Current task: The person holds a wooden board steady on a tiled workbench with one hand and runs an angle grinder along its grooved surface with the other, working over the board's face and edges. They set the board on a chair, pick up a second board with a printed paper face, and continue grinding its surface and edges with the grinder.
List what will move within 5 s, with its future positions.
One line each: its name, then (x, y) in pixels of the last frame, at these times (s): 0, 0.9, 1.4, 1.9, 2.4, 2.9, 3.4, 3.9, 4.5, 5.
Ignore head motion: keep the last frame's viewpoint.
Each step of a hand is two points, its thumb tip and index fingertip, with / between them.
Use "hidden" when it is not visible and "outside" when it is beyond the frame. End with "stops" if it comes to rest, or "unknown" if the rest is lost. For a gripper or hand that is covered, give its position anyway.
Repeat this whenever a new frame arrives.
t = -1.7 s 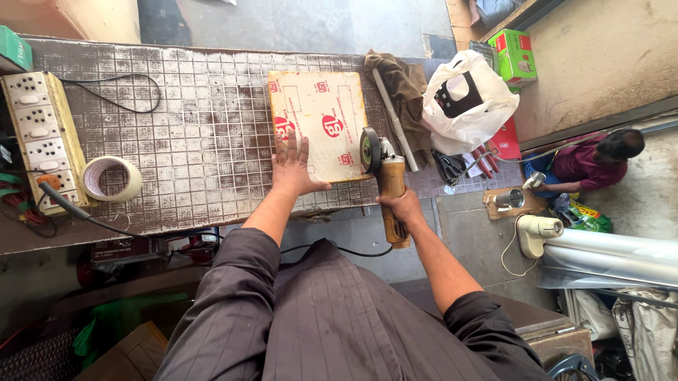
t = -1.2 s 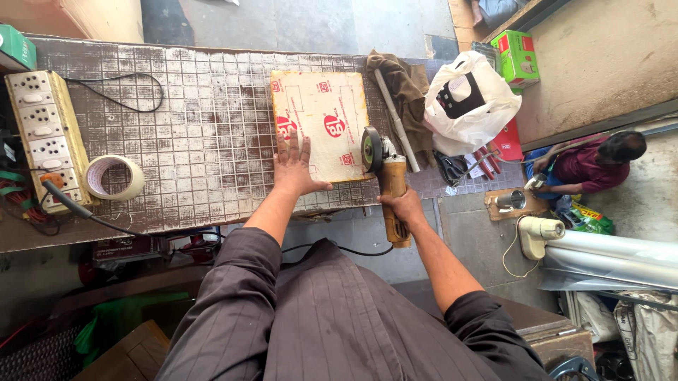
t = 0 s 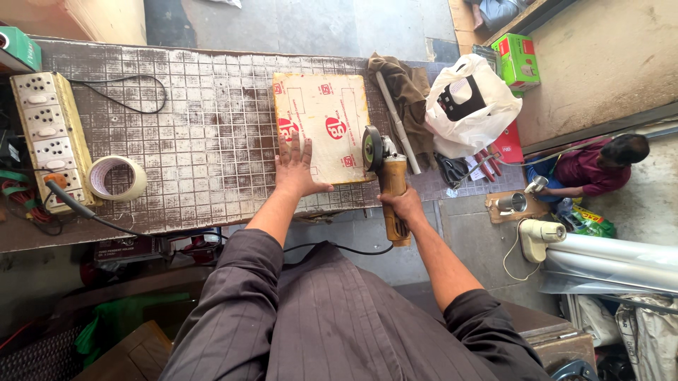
yellow angle grinder: (392, 179) (391, 173) (390, 169) (390, 163) (389, 159) (389, 154) (387, 148) (386, 140) (385, 134) (383, 131)
right hand: (377, 195)/(388, 187) (376, 190)/(386, 183) (374, 185)/(385, 178) (372, 180)/(382, 171) (372, 175)/(381, 166) (372, 169)/(382, 163) (371, 163)/(380, 157) (370, 156)/(380, 150) (369, 150)/(377, 145) (368, 147)/(376, 143)

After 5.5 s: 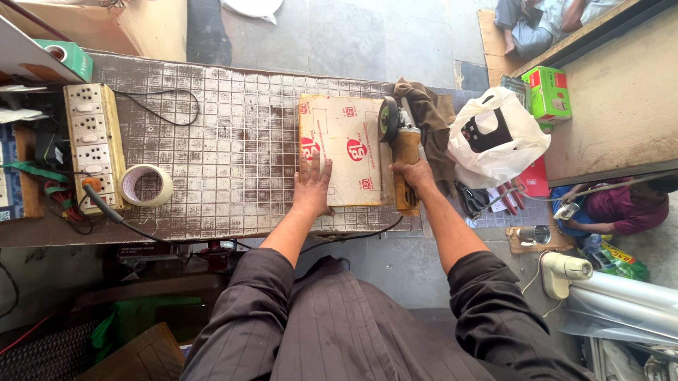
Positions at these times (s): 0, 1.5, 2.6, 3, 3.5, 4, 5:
yellow angle grinder: (405, 149) (404, 136) (407, 149) (407, 154) (406, 160) (408, 171) (407, 167)
left hand: (333, 216)/(328, 160) (346, 216)/(330, 160) stops
right hand: (387, 164)/(395, 162) (387, 150)/(394, 146) (389, 164)/(396, 161) (390, 169)/(397, 166) (390, 175)/(398, 170) (393, 189)/(402, 182) (392, 184)/(401, 178)

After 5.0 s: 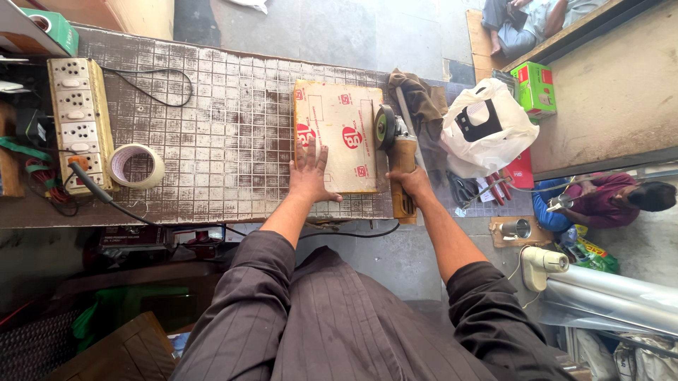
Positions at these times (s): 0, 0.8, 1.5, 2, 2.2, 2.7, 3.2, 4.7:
yellow angle grinder: (400, 157) (400, 144) (402, 160) (403, 173) (404, 181) (404, 192) (405, 200) (405, 189)
right hand: (385, 173)/(394, 167) (383, 159)/(391, 158) (386, 175)/(394, 170) (388, 190)/(396, 184) (388, 197)/(397, 190) (389, 208)/(398, 201) (390, 218)/(398, 210) (389, 206)/(401, 193)

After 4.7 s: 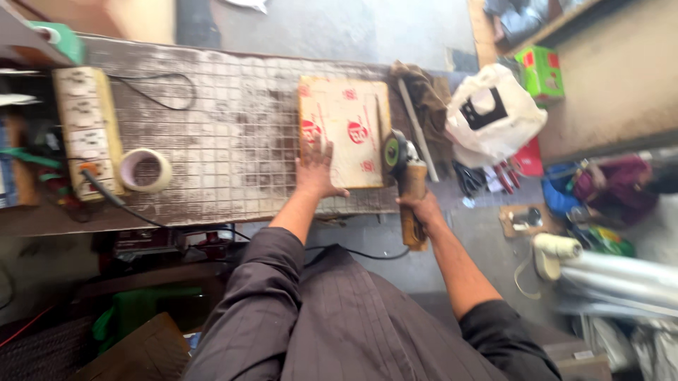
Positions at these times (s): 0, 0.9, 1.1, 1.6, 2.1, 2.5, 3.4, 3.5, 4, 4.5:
yellow angle grinder: (411, 182) (412, 187) (413, 190) (414, 190) (411, 182) (411, 181) (410, 174) (410, 173) (409, 170) (408, 161)
right hand: (396, 200)/(407, 186) (395, 203)/(410, 190) (397, 207)/(410, 195) (397, 208)/(412, 196) (395, 198)/(411, 185) (394, 197)/(408, 185) (391, 189)/(407, 179) (391, 188)/(409, 177) (390, 184)/(407, 174) (389, 175)/(405, 167)

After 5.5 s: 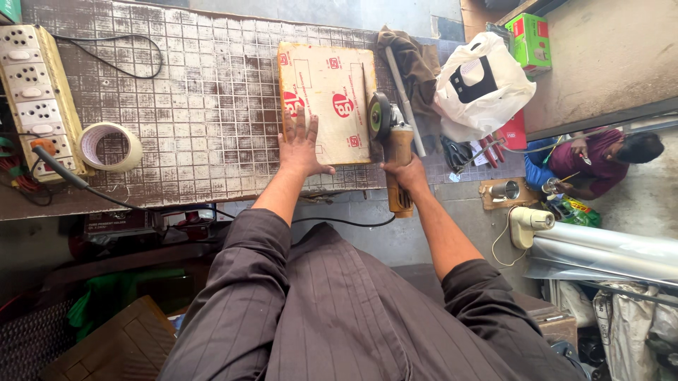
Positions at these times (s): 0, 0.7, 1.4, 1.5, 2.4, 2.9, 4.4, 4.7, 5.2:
yellow angle grinder: (397, 148) (395, 149) (390, 129) (390, 127) (386, 131) (389, 145) (389, 156) stops
right hand: (378, 163)/(392, 154) (377, 164)/(390, 153) (371, 142)/(390, 132) (371, 140)/(389, 130) (369, 145)/(392, 133) (372, 161)/(391, 145) (373, 172)/(391, 159) stops

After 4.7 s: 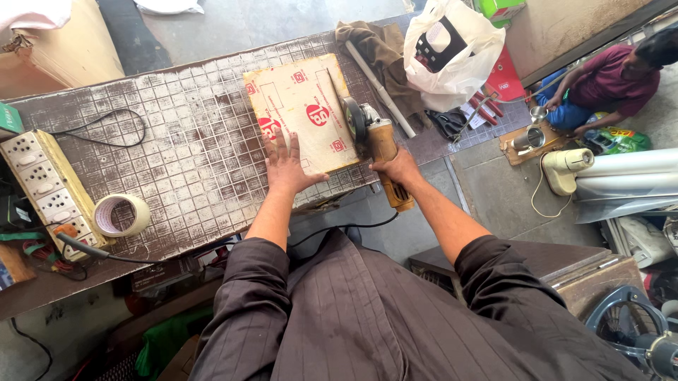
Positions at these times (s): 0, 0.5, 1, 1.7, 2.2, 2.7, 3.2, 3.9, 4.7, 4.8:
yellow angle grinder: (380, 145) (380, 144) (380, 144) (381, 143) (381, 141) (382, 137) (388, 137) (396, 138) (406, 146) (406, 147)
left hand: (331, 180)/(292, 130) (332, 180)/(291, 130) (332, 180)/(292, 130) (332, 180)/(294, 130) (334, 179)/(295, 129) (336, 177)/(297, 128) (338, 175)/(300, 129) (343, 174)/(306, 128) stops
right hand: (368, 167)/(384, 148) (368, 166)/(385, 146) (369, 166)/(383, 149) (368, 164)/(383, 149) (368, 161)/(384, 148) (370, 157)/(386, 147) (374, 159)/(386, 148) (386, 162)/(397, 148) (401, 171)/(410, 158) (400, 172)/(408, 159)

